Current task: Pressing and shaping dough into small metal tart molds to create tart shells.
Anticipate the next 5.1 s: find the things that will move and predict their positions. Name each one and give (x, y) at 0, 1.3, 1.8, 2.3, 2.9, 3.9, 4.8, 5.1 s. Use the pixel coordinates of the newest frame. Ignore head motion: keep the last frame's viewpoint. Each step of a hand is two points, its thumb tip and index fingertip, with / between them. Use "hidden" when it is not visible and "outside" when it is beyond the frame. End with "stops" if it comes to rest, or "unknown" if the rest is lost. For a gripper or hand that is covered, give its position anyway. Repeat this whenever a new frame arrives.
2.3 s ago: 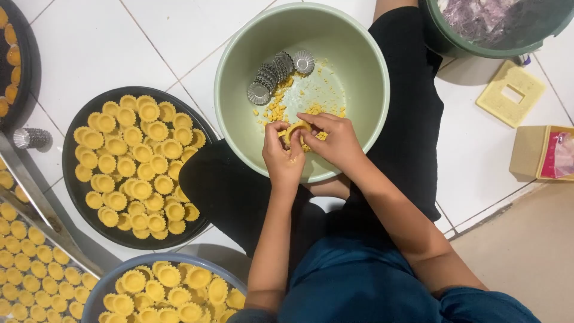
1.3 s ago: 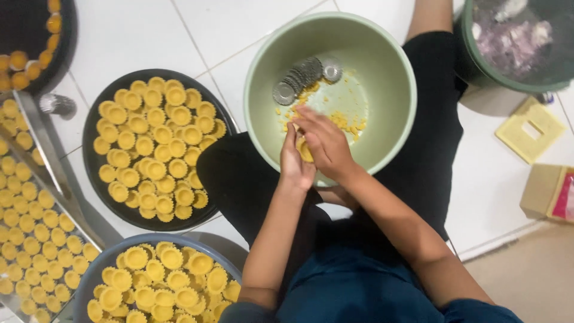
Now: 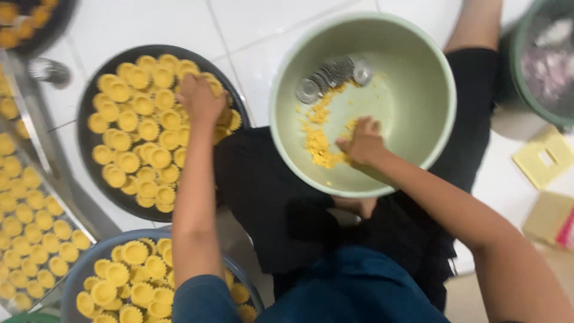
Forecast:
fluted metal tart mold: (361, 73) (361, 73) (361, 73) (361, 73) (361, 73) (361, 73) (368, 69) (307, 76)
lump of yellow dough: hidden (331, 148) (346, 157) (348, 177) (362, 161) hidden (353, 161) (357, 158)
left hand: (226, 92)/(205, 81) (297, 31)/(290, 52) (294, 34)/(289, 54) (293, 38)/(289, 54) (293, 35)/(289, 49) (291, 36)/(287, 52) (360, 62)/(359, 56) (301, 64)/(297, 66)
right hand: (338, 141)/(362, 119) (327, 155)/(334, 132) (346, 163)/(351, 155) (337, 178)/(352, 178) (357, 161)/(364, 171) (374, 93)/(369, 77) (353, 167)/(355, 168) (349, 190)/(365, 182)

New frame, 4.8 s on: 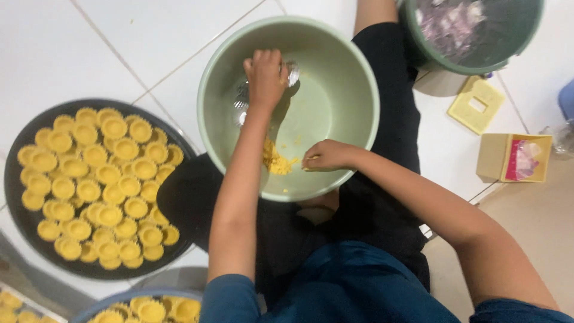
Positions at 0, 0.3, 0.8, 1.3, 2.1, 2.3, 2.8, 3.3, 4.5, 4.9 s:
fluted metal tart mold: (290, 74) (225, 105) (233, 135) (276, 134) (294, 136) (291, 136) (296, 140) (291, 139) (295, 143) (291, 145)
lump of yellow dough: (309, 162) (310, 159) (313, 154) (308, 132) (288, 128) (283, 128) (288, 132) (284, 133) (288, 136) (284, 138)
left hand: (283, 69)/(279, 64) (218, 91)/(215, 94) (216, 117)/(228, 112) (256, 116)/(266, 114) (294, 126)/(285, 118) (291, 129)/(278, 121) (287, 131)/(279, 129) (288, 132)/(278, 130) stops
right hand: (310, 169)/(313, 168) (308, 194)/(323, 181) (310, 158)/(301, 145) (311, 106)/(309, 129) (293, 128)/(294, 119) (290, 134)/(292, 120) (289, 140)/(290, 123) (287, 141)/(284, 127) (290, 137)/(288, 114) (289, 141)/(290, 112)

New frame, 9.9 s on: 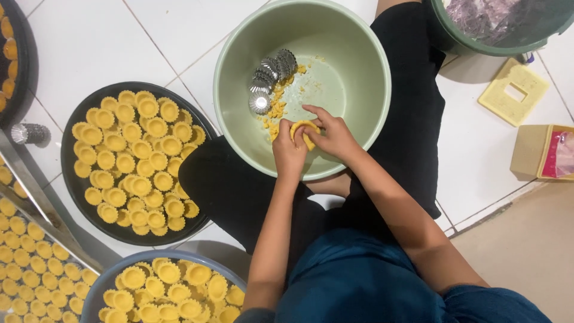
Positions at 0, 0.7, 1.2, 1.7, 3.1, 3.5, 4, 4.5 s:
left hand: (302, 127)/(297, 130) (296, 133)/(298, 121) (306, 129)/(300, 122) (303, 125)/(302, 117) (300, 128)/(301, 120) (296, 127)/(294, 120) (300, 126)/(304, 118) (296, 121)/(299, 115)
right hand: (308, 133)/(304, 108) (305, 133)/(296, 125) (307, 132)/(300, 114) (305, 132)/(303, 107) (307, 127)/(304, 122) (300, 138)/(296, 112) (307, 134)/(304, 117) (309, 134)/(302, 110)

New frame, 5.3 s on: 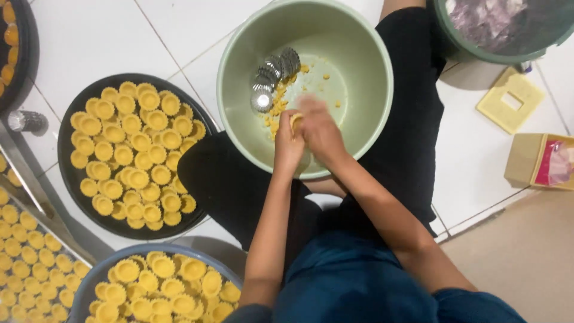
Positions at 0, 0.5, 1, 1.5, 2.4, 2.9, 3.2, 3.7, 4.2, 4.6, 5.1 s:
fluted metal tart mold: (299, 124) (301, 131) (303, 137) (302, 134) (302, 128) (299, 131) (300, 130) (296, 130) (305, 133) (304, 134) (303, 126)
lump of yellow dough: (299, 124) (301, 131) (303, 137) (302, 134) (302, 128) (299, 131) (300, 130) (296, 130) (305, 133) (304, 134) (303, 126)
left hand: (293, 113)/(296, 108) (291, 115)/(301, 113) (278, 114)/(303, 121) (268, 106)/(298, 113) (299, 121)/(297, 110) (299, 121)/(297, 113) (303, 123)/(299, 112) (272, 119)/(286, 117) (294, 111)/(303, 113) (292, 111)/(302, 116) (286, 108)/(299, 112)
right hand: (302, 130)/(302, 114) (297, 120)/(286, 99) (307, 120)/(292, 108) (306, 125)/(303, 119) (309, 119)/(312, 117) (307, 118)/(304, 116) (312, 113)/(313, 111) (302, 125)/(291, 98) (316, 98)/(295, 94) (327, 92)/(299, 96) (303, 125)/(310, 111)

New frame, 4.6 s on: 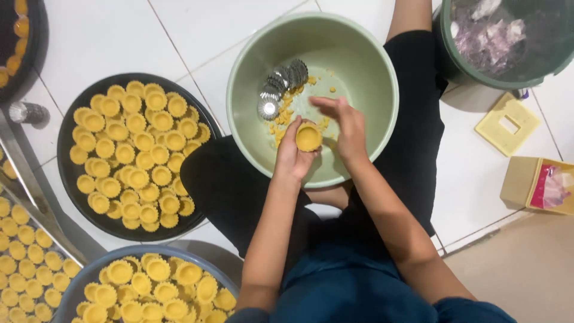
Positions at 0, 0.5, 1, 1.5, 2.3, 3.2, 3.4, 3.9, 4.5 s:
fluted metal tart mold: (308, 137) (309, 130) (308, 132) (307, 133) hidden (141, 129) (150, 124) (149, 118) hidden
lump of yellow dough: (308, 137) (309, 130) (308, 132) (307, 133) hidden (141, 129) (150, 124) (149, 118) hidden
left hand: (297, 114)/(306, 120) (292, 110)/(305, 115) (293, 118)/(296, 121) (295, 119)/(293, 122) (282, 120)/(313, 123) (155, 125)/(134, 127) (166, 119)/(146, 124) (163, 114)/(136, 116) (276, 101)/(269, 75)
right hand: (336, 97)/(308, 99) (309, 128)/(317, 114) (308, 131)/(313, 119) (310, 138)/(311, 120) (312, 127)/(295, 107) (308, 141)/(320, 124) (303, 155)/(311, 135) (300, 157)/(305, 117) (306, 134)/(312, 130)

